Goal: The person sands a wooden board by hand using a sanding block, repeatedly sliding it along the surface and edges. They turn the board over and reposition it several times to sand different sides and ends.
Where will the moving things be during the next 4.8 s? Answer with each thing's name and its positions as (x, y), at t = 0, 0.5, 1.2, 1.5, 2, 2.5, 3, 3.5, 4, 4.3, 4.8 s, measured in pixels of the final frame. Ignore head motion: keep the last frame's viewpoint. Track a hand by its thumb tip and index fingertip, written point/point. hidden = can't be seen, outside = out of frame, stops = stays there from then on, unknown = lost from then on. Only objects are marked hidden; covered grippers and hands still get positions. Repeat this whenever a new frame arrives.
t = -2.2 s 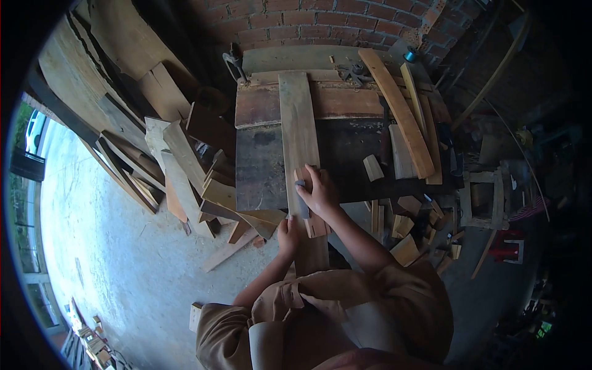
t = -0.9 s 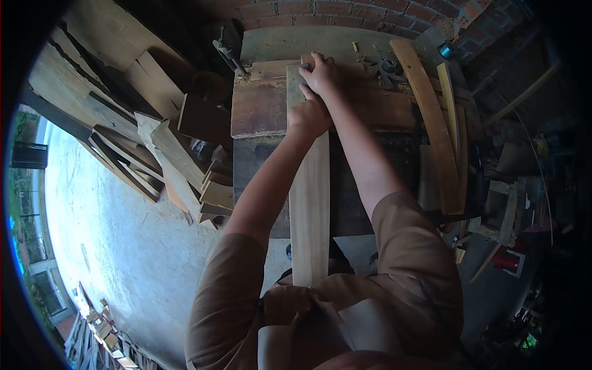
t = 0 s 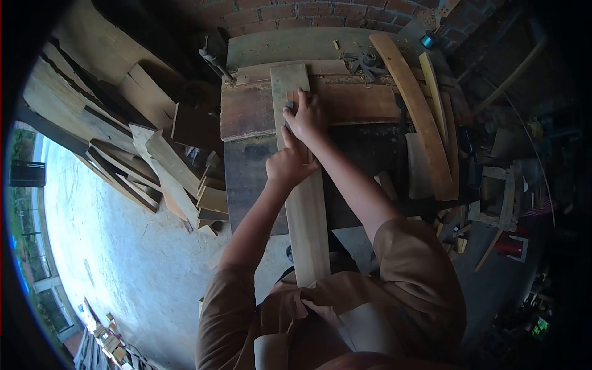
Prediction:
wooden hand plane with metal blade: (298, 122) (296, 164) (286, 122) (278, 96) (289, 226) (278, 84) (304, 228) (292, 74) (304, 219) (304, 192) (303, 76)
left hand: (321, 164)/(279, 128) (319, 204)/(275, 173) (309, 160)/(265, 128) (299, 127)/(259, 101) (315, 258)/(271, 229) (298, 121)/(261, 90) (324, 262)/(286, 231) (310, 104)/(274, 74) (325, 253)/(285, 221) (328, 230)/(284, 195) (322, 96)/(286, 75)
right hand: (284, 110)/(301, 89) (281, 152)/(294, 126) (271, 109)/(285, 87) (265, 83)/(281, 63) (278, 212)/(286, 187) (267, 78)/(287, 59) (291, 217)/(307, 192) (281, 63)/(306, 48) (293, 202)/(302, 180) (290, 176)/(295, 153) (290, 60)/(297, 46)

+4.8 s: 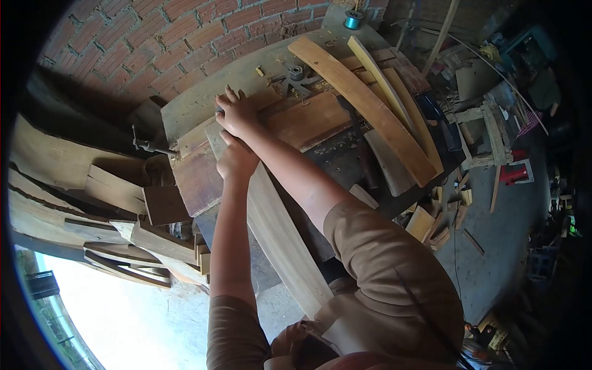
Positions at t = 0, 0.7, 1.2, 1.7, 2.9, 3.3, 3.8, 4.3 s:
wooden hand plane with metal blade: (235, 126) (282, 228) (232, 128) (303, 278) (277, 269) (212, 150) (293, 272) (216, 145)
left hand: (261, 140)/(218, 133) (319, 253)/(266, 238) (261, 151)/(214, 136) (335, 299)/(289, 287) (314, 290)/(262, 278) (239, 170)/(195, 157) (329, 289)/(279, 275) (247, 166)/(200, 152)
right hand: (216, 115)/(218, 96) (265, 224)/(258, 197) (217, 126)/(215, 100) (286, 279)/(281, 256) (262, 269)/(253, 247) (199, 148)/(200, 122) (278, 268)/(275, 248) (202, 143)/(203, 121)

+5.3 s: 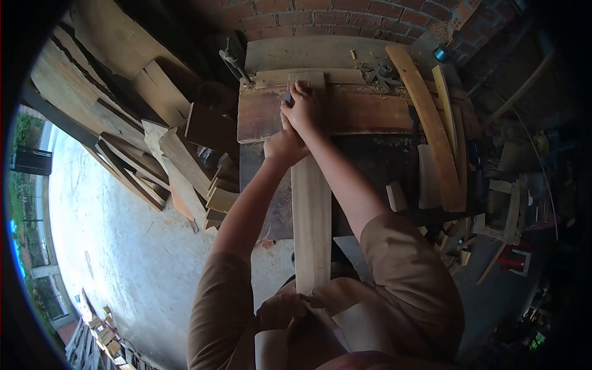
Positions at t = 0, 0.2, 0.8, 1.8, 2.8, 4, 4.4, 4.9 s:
wooden hand plane with metal blade: (298, 111) (294, 97) (318, 234) (330, 178) (340, 225) (331, 83) (347, 228) (325, 102)
left hand: (314, 146)/(277, 114) (307, 124)/(275, 96) (338, 269)/(300, 240) (346, 211)/(309, 176) (316, 172)/(299, 157) (307, 163)/(294, 149) stops
right hand: (283, 106)/(293, 88) (279, 90)/(290, 72) (306, 231)/(312, 211) (315, 167)/(327, 145) (328, 238)/(342, 215) (324, 82)/(338, 70) (336, 234)/(352, 212) (317, 109)/(327, 89)

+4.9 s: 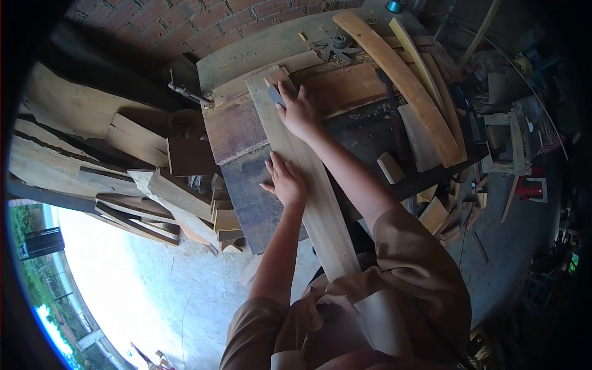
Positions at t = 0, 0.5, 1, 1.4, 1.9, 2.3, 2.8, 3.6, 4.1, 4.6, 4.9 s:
wooden hand plane with metal blade: (285, 97) (327, 153) (335, 195) (286, 114) (335, 220) (359, 277) (340, 196) (346, 234) (366, 284) (342, 220) (370, 274)
right hand: (279, 107)/(282, 83) (323, 161)/(331, 137) (331, 207)/(336, 183) (283, 124)/(282, 100) (331, 236)/(334, 215) (353, 288)/(359, 274) (335, 206)/(343, 184) (343, 244)/(345, 227) (360, 297)/(364, 283) (337, 233)/(342, 215) (367, 287)/(373, 276)

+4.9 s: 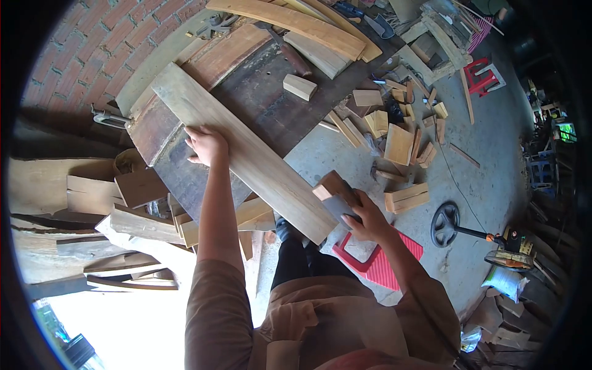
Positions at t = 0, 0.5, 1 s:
wooden hand plane with metal blade: (340, 202) (269, 154) (331, 200)
right hand: (345, 218)/(346, 203) (278, 177)/(265, 156) (336, 219)/(331, 198)

